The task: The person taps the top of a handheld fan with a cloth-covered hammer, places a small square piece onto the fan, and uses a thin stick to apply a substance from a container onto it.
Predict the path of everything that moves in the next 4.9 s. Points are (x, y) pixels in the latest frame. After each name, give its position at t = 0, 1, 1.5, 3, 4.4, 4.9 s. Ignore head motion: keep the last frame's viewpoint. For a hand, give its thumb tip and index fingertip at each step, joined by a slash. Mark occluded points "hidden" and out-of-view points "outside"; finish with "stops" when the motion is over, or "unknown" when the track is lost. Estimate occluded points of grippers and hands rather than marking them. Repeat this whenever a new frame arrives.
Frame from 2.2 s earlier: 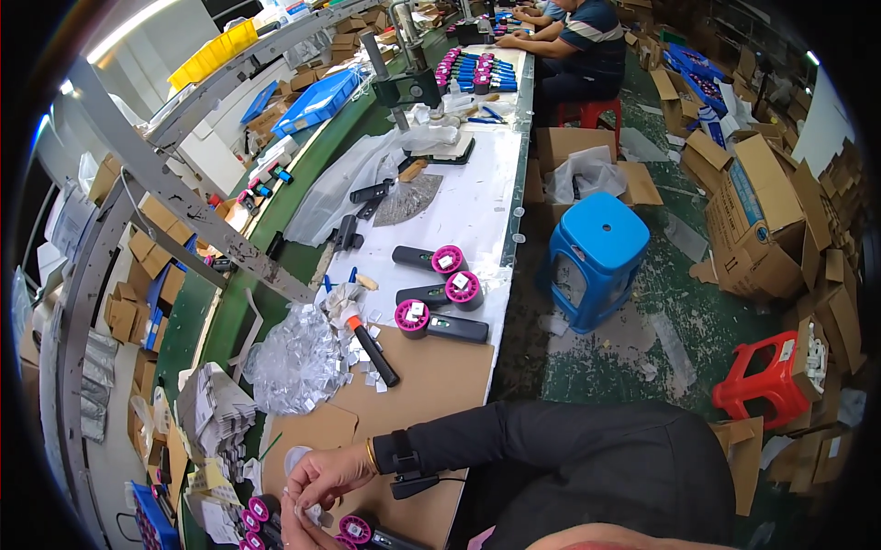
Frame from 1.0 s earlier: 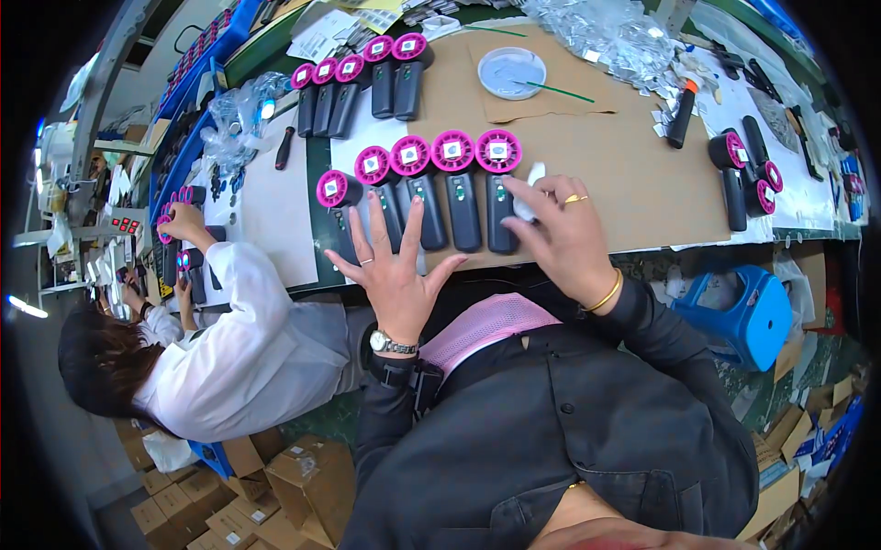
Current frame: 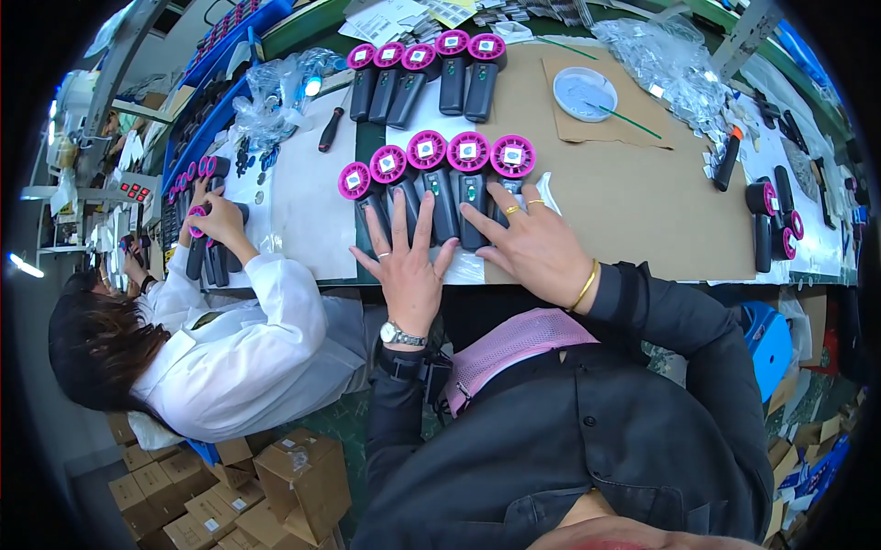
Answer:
black handheld fan with pink head: (763, 220) (763, 220) (763, 220) (682, 199) (561, 186) (577, 160)
black handheld fan with pink head: (782, 232) (782, 232) (782, 232) (782, 232) (576, 183) (560, 175)
black handheld fan with pink head: (363, 203) (331, 148) (328, 159) stops
black handheld fan with pink head: (396, 190) (354, 138) (350, 146) stops
black handheld fan with pink head: (434, 181) (382, 133) (372, 137) stops
black handheld fan with pink head: (471, 181) (415, 133) stops
black handheld fan with pink head: (508, 183) (439, 132) stops
small white cloth: (546, 194) (608, 192) (642, 192) hidden hidden hidden
left hand: (452, 244)/(429, 197) (406, 176)/(389, 141) (623, 187)/(626, 172) (716, 194)/(698, 153) (566, 174)/(557, 136) (629, 226)/(639, 179)
right hand: (484, 250)/(467, 207) (493, 174)/(481, 143) (654, 174)/(643, 166) (725, 227)/(742, 205) (603, 240)/(601, 232) (781, 169)/(786, 166)

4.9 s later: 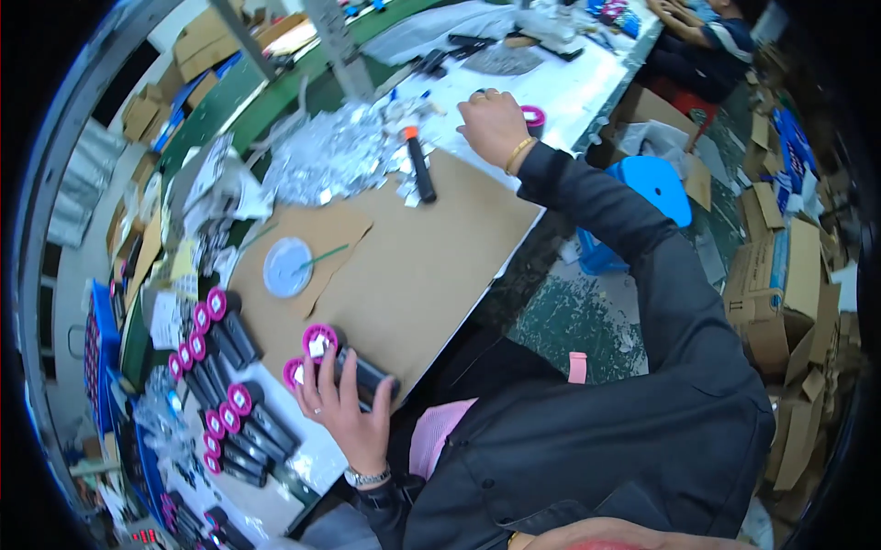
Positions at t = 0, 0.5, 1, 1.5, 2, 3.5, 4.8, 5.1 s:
black handheld fan with pink head: (314, 384) (325, 379) (320, 388) (312, 384) (315, 379) (299, 420) stops
black handheld fan with pink head: (343, 362) (340, 358) (337, 386) stops
black handheld fan with pink head: (520, 117) (493, 115) (383, 312) (342, 328) (359, 329) (329, 380) (339, 380) (339, 380)
thin green stick: (324, 256) (324, 256) (324, 256) (324, 256) (324, 256) (324, 256) (314, 273) (321, 266)
left hand: (385, 382)/(350, 356) (406, 380)/(369, 346) (400, 392)/(351, 356) (391, 396)/(345, 362) (403, 391)/(363, 360) (376, 434)/(337, 411) (319, 386)/(309, 375) (320, 389)/(311, 378)
right hand: (466, 132)/(467, 123) (493, 128)/(487, 119) (382, 342)/(382, 337) (362, 353)/(352, 350) (386, 376)/(360, 330) (367, 410)/(332, 380) (311, 277)/(314, 269) (315, 267)/(323, 258)

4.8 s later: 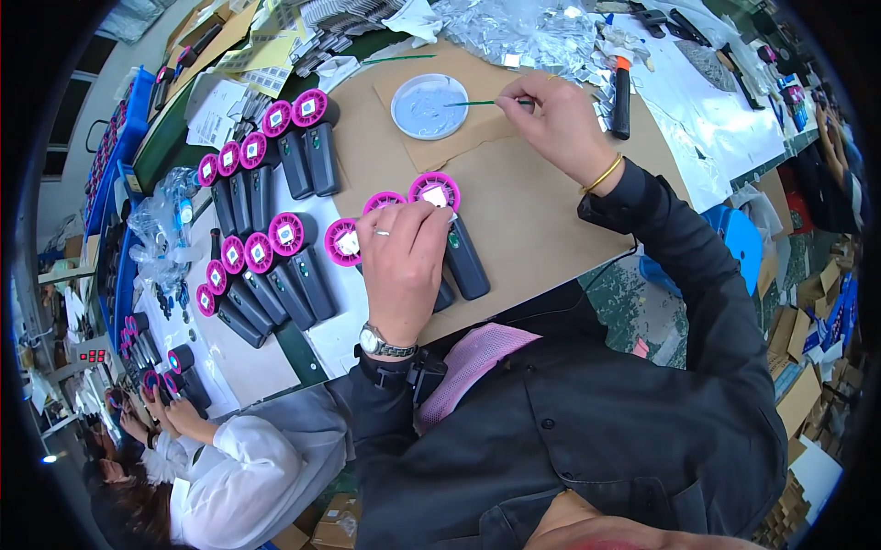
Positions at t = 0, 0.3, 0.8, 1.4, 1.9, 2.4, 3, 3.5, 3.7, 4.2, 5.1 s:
thin green stick: (489, 103) (491, 102) (475, 105) (471, 66) (491, 178) (477, 209) (491, 213) (486, 226) (490, 220) (488, 117) (455, 99)
left hand: (444, 229)/(445, 210) (444, 234)/(446, 215) (442, 238)/(446, 218) (442, 242)/(447, 220) (443, 244)/(442, 226) (441, 244)/(439, 231) (438, 242)/(436, 232) (438, 236)/(427, 233) (437, 239)/(423, 236) (390, 232)/(372, 219) (399, 248)/(398, 228)
right hand: (504, 104)/(507, 98) (503, 98)/(510, 95) (492, 101)/(495, 109) (517, 73)/(511, 82) (536, 194)/(537, 180) (524, 240)/(508, 228) (535, 232)/(529, 223) (535, 243)/(527, 238) (535, 233)/(531, 226) (526, 125)/(520, 122) (470, 97)/(474, 97)

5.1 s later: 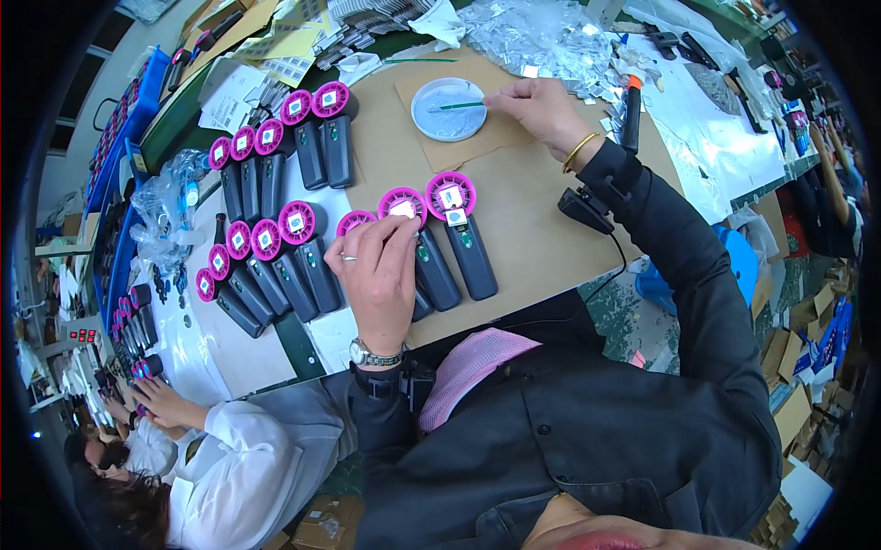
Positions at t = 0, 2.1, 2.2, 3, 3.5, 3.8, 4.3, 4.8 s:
thin green stick: (468, 104) (430, 246) (430, 246) (461, 251) (487, 107) (475, 97) (465, 106) (462, 106)
left hand: (410, 241)/(411, 220) (404, 264)/(399, 253) (404, 264)/(399, 253) (400, 258)/(384, 250) (382, 245)/(358, 233) (380, 246)/(355, 251) (378, 255)/(360, 255) (376, 258)/(368, 250)
right hand: (487, 101)/(489, 102) (485, 267)/(463, 258) (487, 267)/(464, 258) (493, 262)/(484, 250) (514, 109)/(522, 105) (498, 95)/(506, 93) (487, 101)/(490, 104) (482, 100)/(483, 103)

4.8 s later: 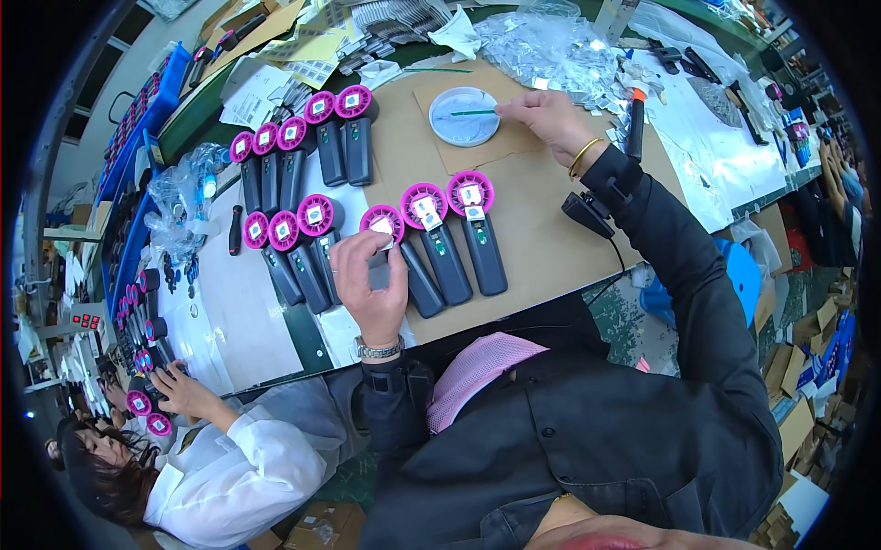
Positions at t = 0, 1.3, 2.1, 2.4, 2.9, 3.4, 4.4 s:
thin green stick: (478, 113) (423, 222) (420, 239) (421, 241) (426, 244) (485, 142) (496, 133)
left hand: (392, 248)/(386, 239) (391, 261)/(384, 252) (390, 266)/(384, 260) (386, 262)/(375, 260) (386, 257)/(370, 270) (382, 249)/(367, 263) (363, 282)/(358, 270)
right hand: (496, 107)/(497, 111) (459, 240)/(447, 227) (461, 265)/(435, 257) (459, 260)/(441, 253) (463, 263)/(449, 257) (522, 158)/(514, 144) (653, 93)/(648, 87)

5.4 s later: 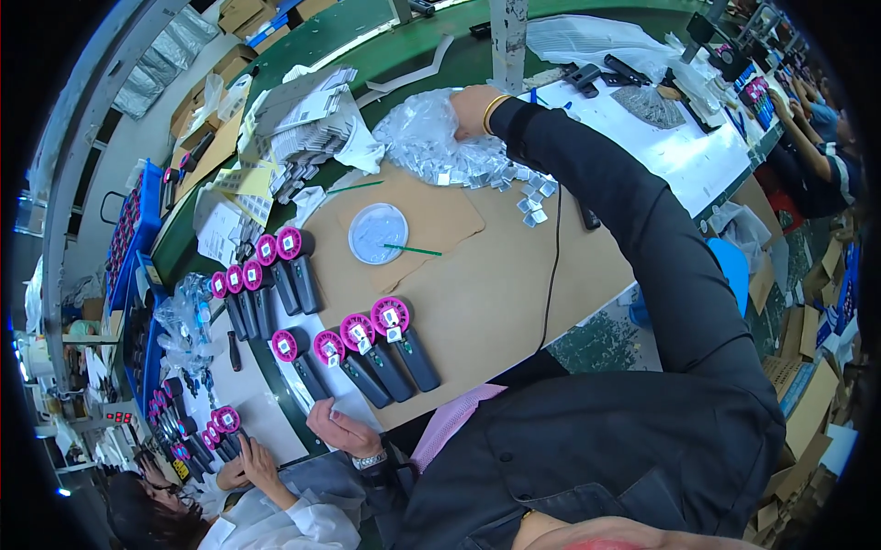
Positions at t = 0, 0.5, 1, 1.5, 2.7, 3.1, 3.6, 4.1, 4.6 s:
small square metal piece: hidden hidden hidden hidden (503, 226) (503, 227) (484, 247) (436, 326) (410, 333)
left hand: (331, 411)/(329, 399) (330, 411)/(330, 400) (327, 410)/(330, 400) (326, 414)/(329, 405) (413, 370)/(395, 379) (430, 360)/(399, 367) (444, 357)/(410, 362) (419, 345)/(408, 329) (408, 345)/(400, 326)
right hand: (451, 140)/(457, 116) (455, 139)/(455, 116) (468, 118)/(467, 104) (499, 132)/(494, 119) (511, 226)/(505, 215) (510, 224)/(506, 214) (497, 250)/(489, 241) (446, 322)/(433, 313) (417, 330)/(406, 322)

